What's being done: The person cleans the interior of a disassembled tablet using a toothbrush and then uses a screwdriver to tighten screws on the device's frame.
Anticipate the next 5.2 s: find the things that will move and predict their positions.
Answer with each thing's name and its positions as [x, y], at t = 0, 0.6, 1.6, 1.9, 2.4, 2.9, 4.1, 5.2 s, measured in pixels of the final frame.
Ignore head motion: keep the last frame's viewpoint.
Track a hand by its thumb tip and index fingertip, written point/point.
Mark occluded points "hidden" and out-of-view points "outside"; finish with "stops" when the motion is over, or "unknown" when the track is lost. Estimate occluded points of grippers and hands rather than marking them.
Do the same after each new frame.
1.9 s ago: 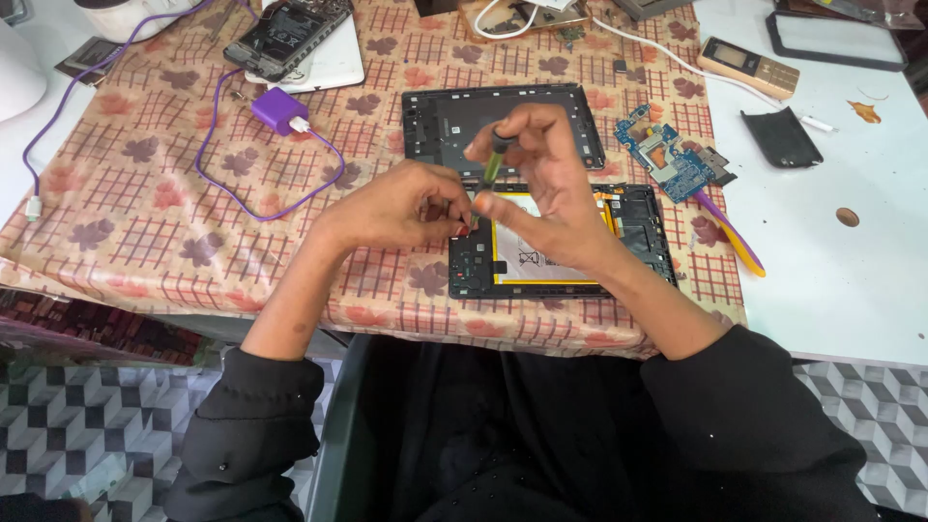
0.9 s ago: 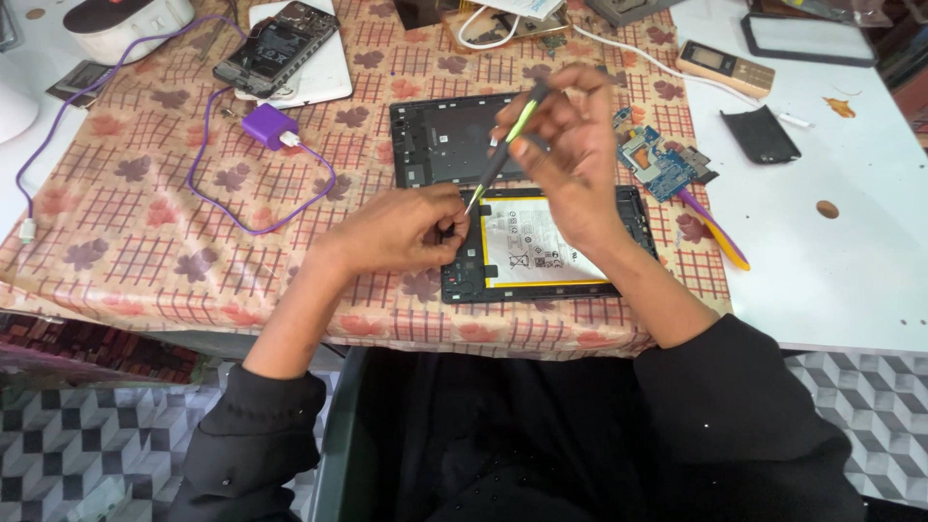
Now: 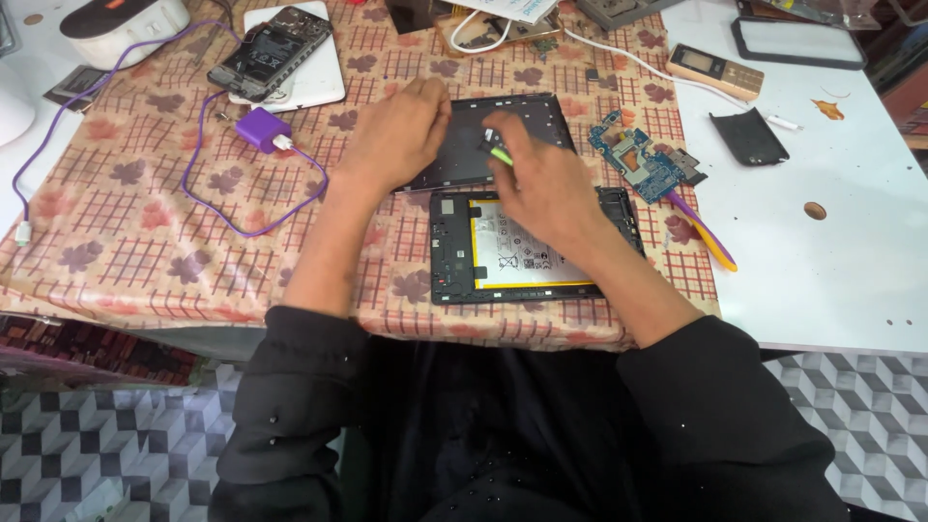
green and black screwdriver: [502, 155] [481, 226] [482, 204] [480, 204] [485, 194] [481, 222] [764, 58] [782, 190]
black plastic inner cover strip: [451, 246] [451, 246] [451, 246] [451, 246] [450, 248] [451, 247] [691, 129] [691, 139]
left hand: [460, 96]/[451, 88] [446, 113]/[450, 102] [459, 195]/[455, 186] [448, 225]/[463, 195] [439, 240]/[449, 193] [433, 230]/[455, 187] [434, 248]/[458, 225] [436, 244]/[444, 222]
right hand: [500, 164]/[498, 125] [455, 270]/[457, 197] [500, 209]/[480, 187] [499, 207]/[478, 186] [489, 199]/[469, 177] [457, 242]/[469, 203] [759, 62]/[750, 44] [678, 211]/[692, 197]

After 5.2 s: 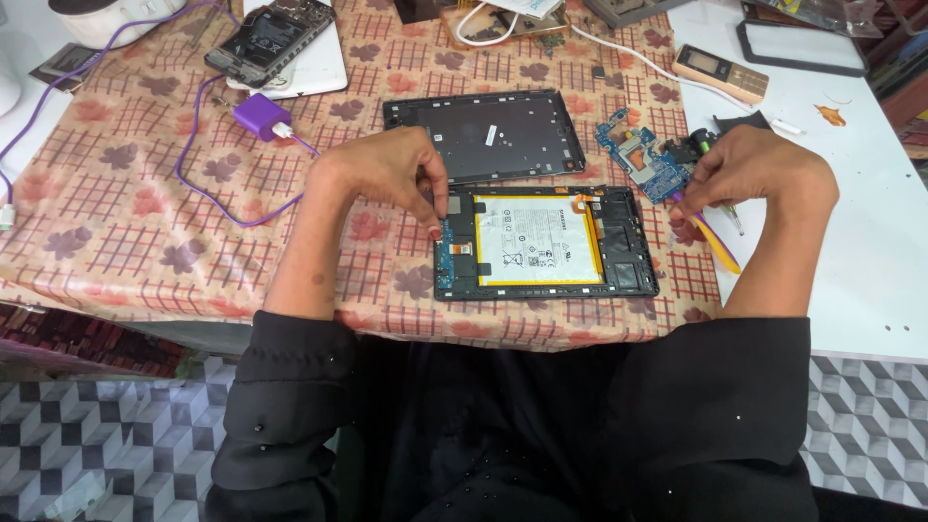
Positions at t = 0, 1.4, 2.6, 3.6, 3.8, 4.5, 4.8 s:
yellow and purple toothbrush: [693, 218] [639, 108] [450, 205] [450, 194] [448, 192] [444, 195] [496, 141]
narrow blue circuit board: [444, 257] [444, 257] [444, 257] [444, 257] [454, 256] [442, 242] [467, 180]
left hand: [436, 239]/[443, 217] [441, 209]/[442, 183] [445, 196]/[449, 179] [450, 73]/[463, 88] [428, 80]/[438, 93] [440, 92]/[454, 113] [407, 27]/[440, 45]
right hand: [677, 212]/[691, 199] [629, 114]/[617, 109] [456, 217]/[457, 209] [451, 215]/[450, 208] [451, 220]/[440, 205] [458, 219]/[437, 208] [511, 174]/[490, 144]

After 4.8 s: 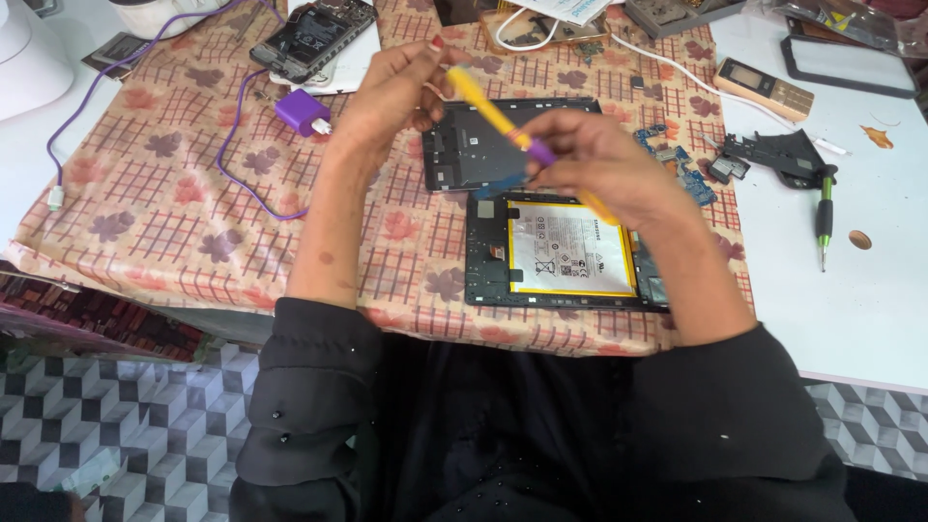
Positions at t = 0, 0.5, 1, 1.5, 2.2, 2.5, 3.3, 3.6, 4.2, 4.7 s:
yellow and purple toothbrush: [534, 146] [600, 183] [645, 219] [641, 239] [633, 245] [635, 233] [632, 241] [631, 245] [619, 265] [620, 271]
narrow blue circuit board: [502, 184] [554, 258] [544, 264] [542, 248] stops
left hand: [448, 29]/[479, 48] [523, 239]/[541, 211] [501, 306]/[566, 235] [514, 289]/[553, 212] [512, 290]/[541, 213] [512, 291]/[544, 207] [513, 290]/[543, 212] [512, 290]/[540, 214] [511, 288]/[536, 217] [513, 274]/[533, 219]
right hand: [541, 180]/[522, 148] [578, 213]/[565, 182] [651, 215]/[626, 200] [654, 241]/[632, 226] [642, 238]/[626, 225] [646, 235]/[626, 222] [642, 241]/[624, 230] [643, 242]/[622, 231] [639, 255]/[613, 243] [647, 267]/[614, 258]

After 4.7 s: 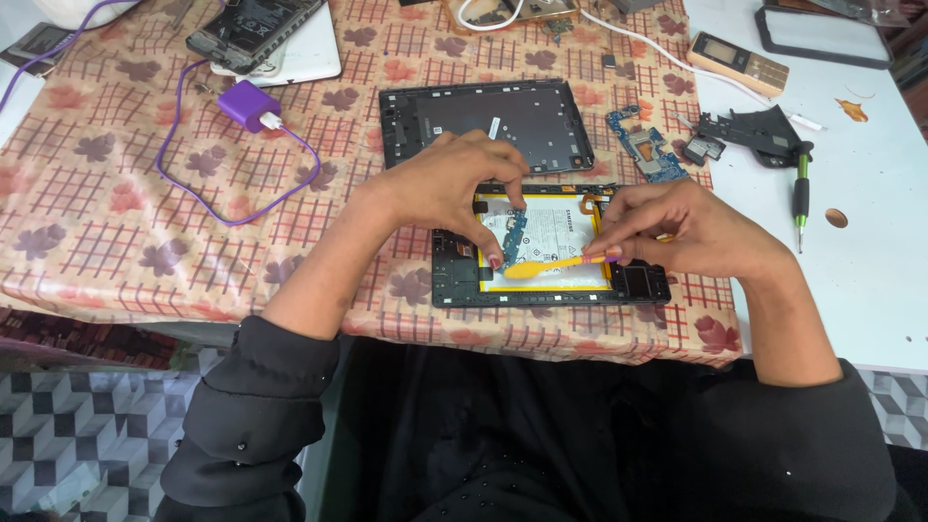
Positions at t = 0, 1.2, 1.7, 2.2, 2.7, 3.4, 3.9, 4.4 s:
yellow and purple toothbrush: [599, 258] [595, 240] [593, 246] [598, 234] [647, 168] [632, 166] [626, 168] [611, 222]
narrow blue circuit board: [513, 238] [511, 245] [511, 241] [512, 249] [525, 250] [531, 242] [543, 237] [537, 242]
left hand: [490, 267]/[508, 209] [501, 234]/[505, 212] [499, 235]/[506, 213] [500, 232]/[504, 211] [506, 241]/[488, 216] [509, 239]/[474, 220] [507, 235]/[505, 220] [498, 230]/[504, 219]
right hand: [626, 253]/[592, 245] [609, 244]/[583, 231] [609, 249]/[581, 236] [617, 233]/[595, 217] [625, 191]/[618, 167] [618, 180]/[607, 158] [618, 184]/[609, 156] [612, 237]/[597, 215]

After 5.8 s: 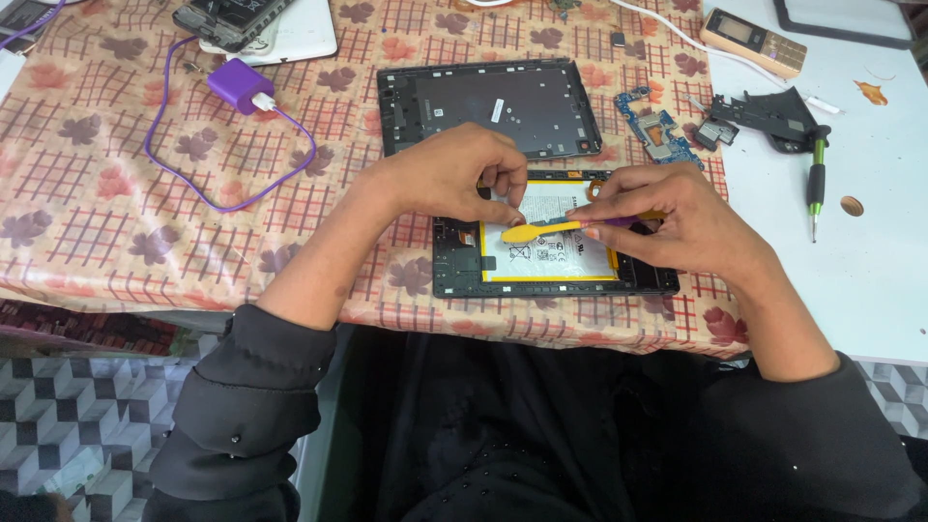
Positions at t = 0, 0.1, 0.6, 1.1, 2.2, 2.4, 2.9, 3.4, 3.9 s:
narrow blue circuit board: [544, 225] [543, 225] [547, 224] [550, 217] [552, 256] [546, 265] [537, 274] [543, 271] [537, 264]
left hand: [513, 225]/[507, 202] [514, 226]/[506, 202] [514, 224]/[508, 202] [495, 239]/[518, 211] [503, 251]/[506, 227] [505, 249]/[510, 227] [505, 239]/[516, 211] stops
right hand: [593, 236]/[575, 217] [594, 237]/[574, 218] [600, 239]/[580, 218] [598, 233]/[578, 213] [611, 234]/[591, 213] [618, 238]/[597, 218] [610, 223]/[592, 202] [614, 235]/[597, 216] [610, 226]/[594, 207]

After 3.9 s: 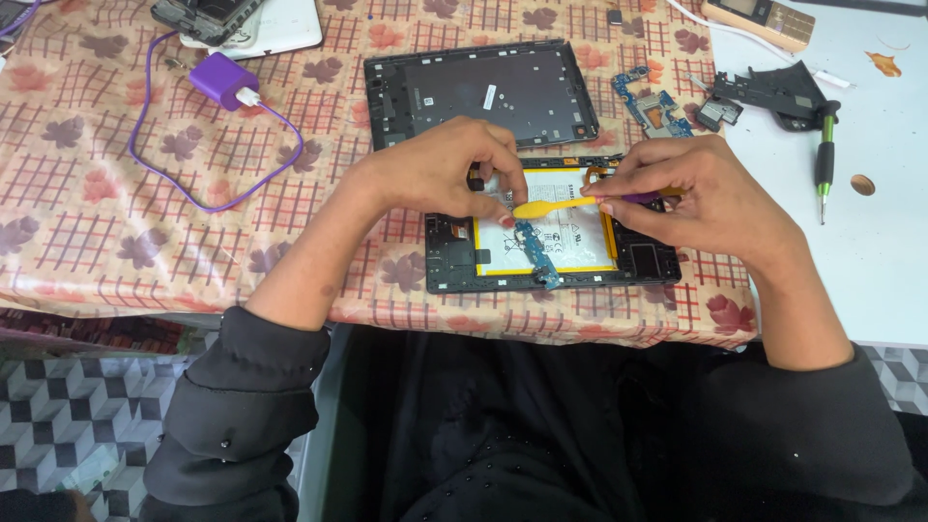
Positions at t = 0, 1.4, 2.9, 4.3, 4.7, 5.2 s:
yellow and purple toothbrush: [608, 199] [625, 238] [625, 192] [627, 196] [616, 211] [624, 194]
narrow blue circuit board: [536, 254] [535, 243] [539, 211] [537, 211] [538, 206] [533, 217]
left hand: [505, 226]/[518, 204] [510, 219]/[521, 209] [511, 206]/[504, 193] [511, 243]/[542, 180] [506, 205]/[543, 186] [511, 220]/[535, 192]
right hand: [610, 213]/[593, 193] [633, 257]/[607, 240] [636, 207]/[618, 183] [626, 222]/[608, 202] [623, 230]/[605, 211] [624, 213]/[609, 193]

